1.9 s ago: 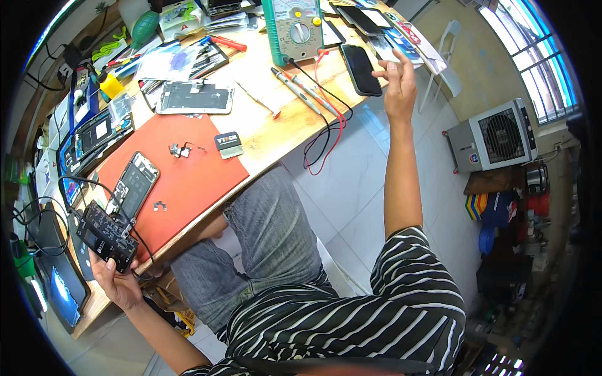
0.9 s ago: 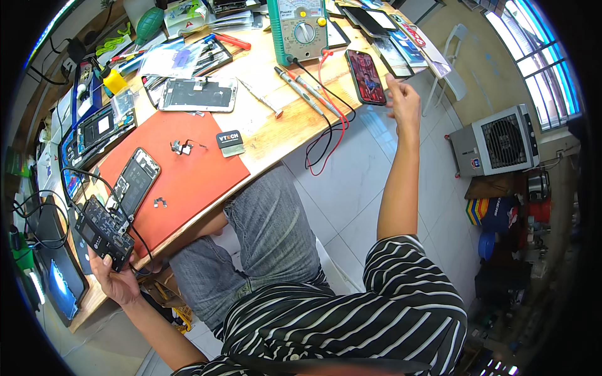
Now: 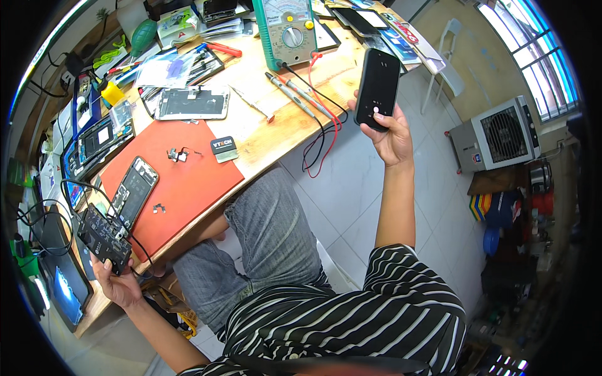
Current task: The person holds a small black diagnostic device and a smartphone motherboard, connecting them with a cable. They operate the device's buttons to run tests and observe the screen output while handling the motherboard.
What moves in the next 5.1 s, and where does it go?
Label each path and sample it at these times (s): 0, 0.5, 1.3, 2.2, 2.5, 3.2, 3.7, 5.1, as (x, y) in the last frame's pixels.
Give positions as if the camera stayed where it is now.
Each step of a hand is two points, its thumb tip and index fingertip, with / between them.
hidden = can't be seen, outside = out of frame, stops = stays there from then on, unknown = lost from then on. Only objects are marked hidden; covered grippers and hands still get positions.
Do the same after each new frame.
black smartphone: (377, 88) (366, 87) (364, 85) (367, 85) (364, 88) (357, 78) (344, 78) (344, 78)
black circuit board: (109, 230) (110, 231) (110, 233) (110, 232) (109, 233) (109, 231) (107, 235) (108, 244)
left hand: (105, 263)/(92, 240) (104, 263)/(94, 242) (104, 264)/(93, 241) (104, 263)/(93, 242) (104, 264)/(93, 241) (105, 265)/(93, 240) (103, 264)/(91, 245) (104, 273)/(92, 255)
right hand: (379, 116)/(371, 91) (366, 119)/(359, 83) (376, 110)/(359, 80) (356, 132)/(361, 83) (377, 109)/(360, 81) (374, 64)/(363, 73) (370, 47)/(357, 56) (398, 48)/(373, 47)

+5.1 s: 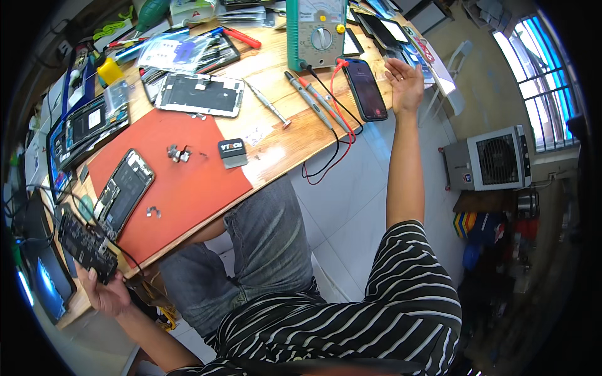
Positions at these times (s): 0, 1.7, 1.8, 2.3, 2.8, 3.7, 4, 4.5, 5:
black L3 mini diagnostic device: (82, 251) (101, 234) (101, 234) (101, 240) (97, 241) stops
black circuit board: (92, 239) (108, 222) (108, 223) (107, 229) (105, 233) (106, 230) stops
left hand: (89, 272)/(76, 249) (114, 255)/(93, 218) stops
right hand: (420, 67)/(395, 61) (150, 197)/(151, 189) (153, 192)/(153, 184) (163, 192)/(164, 186) (161, 200)/(160, 195) unknown

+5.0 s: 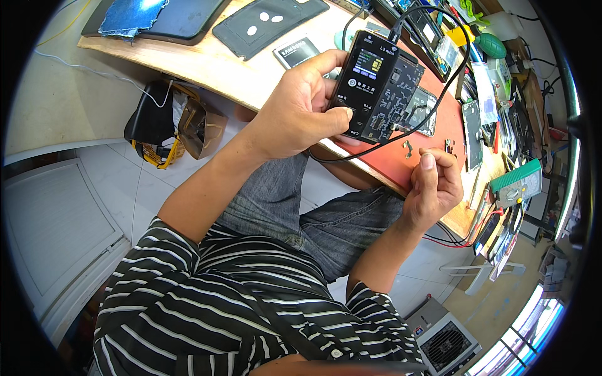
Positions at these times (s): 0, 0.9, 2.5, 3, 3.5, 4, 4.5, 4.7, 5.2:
black circuit board: (395, 101) (395, 101) (396, 103) (397, 104) (396, 105) (394, 113) (394, 111) (393, 109) (391, 119)
left hand: (355, 116)/(366, 64) (355, 119)/(366, 65) (356, 118)/(367, 70) (361, 123)/(369, 69) (364, 116)/(372, 71) (371, 115)/(375, 76) (372, 108)/(374, 75) (373, 103)/(374, 74) (372, 106)/(376, 87)

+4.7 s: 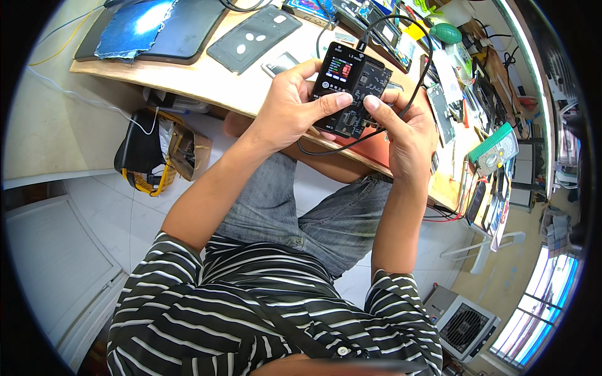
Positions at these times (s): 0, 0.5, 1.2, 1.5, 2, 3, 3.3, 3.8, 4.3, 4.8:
black circuit board: (366, 99) (365, 107) (383, 112) (386, 112) (382, 111) (372, 118) (374, 120) stops
left hand: (349, 95)/(346, 74) (349, 98)/(349, 84) (350, 98)/(349, 80) (332, 102)/(350, 80) (336, 110)/(349, 77) (335, 112)/(345, 74) (336, 116)/(349, 80) (334, 117)/(349, 80) (326, 111)/(348, 77) (327, 115)/(348, 74)
right hand: (373, 102)/(373, 100) (369, 108)/(374, 110) (390, 108)/(390, 105) (394, 106)/(391, 104) (391, 107)/(388, 102) (376, 116)/(407, 81) (378, 122)/(402, 82) stops

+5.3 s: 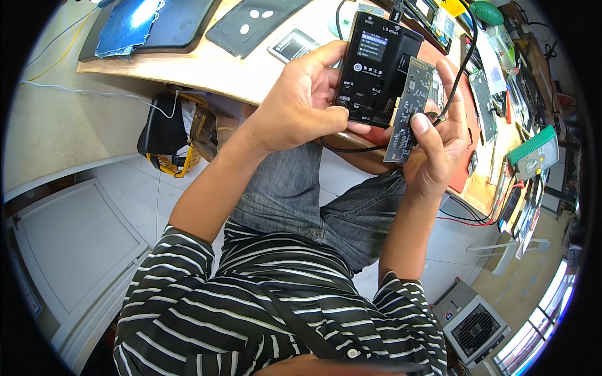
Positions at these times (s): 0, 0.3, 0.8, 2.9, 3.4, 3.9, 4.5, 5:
left hand: (353, 113)/(375, 55) (348, 111)/(376, 53) (348, 109)/(375, 50) (351, 109)/(368, 45) (364, 105)/(372, 47) (367, 110)/(374, 57) stops

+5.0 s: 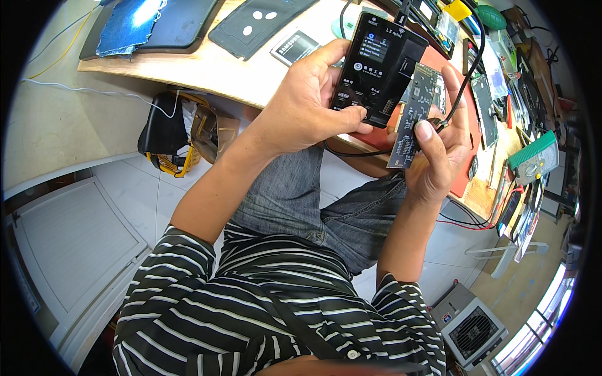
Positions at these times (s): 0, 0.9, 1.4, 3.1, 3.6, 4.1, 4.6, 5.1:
black L3 mini diagnostic device: (376, 70) (377, 72) (377, 72) (348, 59) (355, 57) (369, 66) (375, 66) (375, 66)
black circuit board: (413, 117) (413, 117) (412, 117) (398, 106) (384, 116) (386, 124) (416, 120) (495, 160)
left hand: (369, 113)/(377, 55) (369, 100)/(377, 54) (366, 100)/(374, 53) (339, 80)/(347, 46) (345, 82)/(351, 44) (350, 88)/(362, 47) (362, 93)/(367, 46) (361, 94)/(368, 48)
right hand: (422, 123)/(442, 73) (421, 124)/(442, 74) (421, 124)/(443, 74) (399, 122)/(428, 68) (392, 132)/(427, 74) (400, 138)/(454, 75) (407, 132)/(419, 106) (502, 170)/(504, 136)

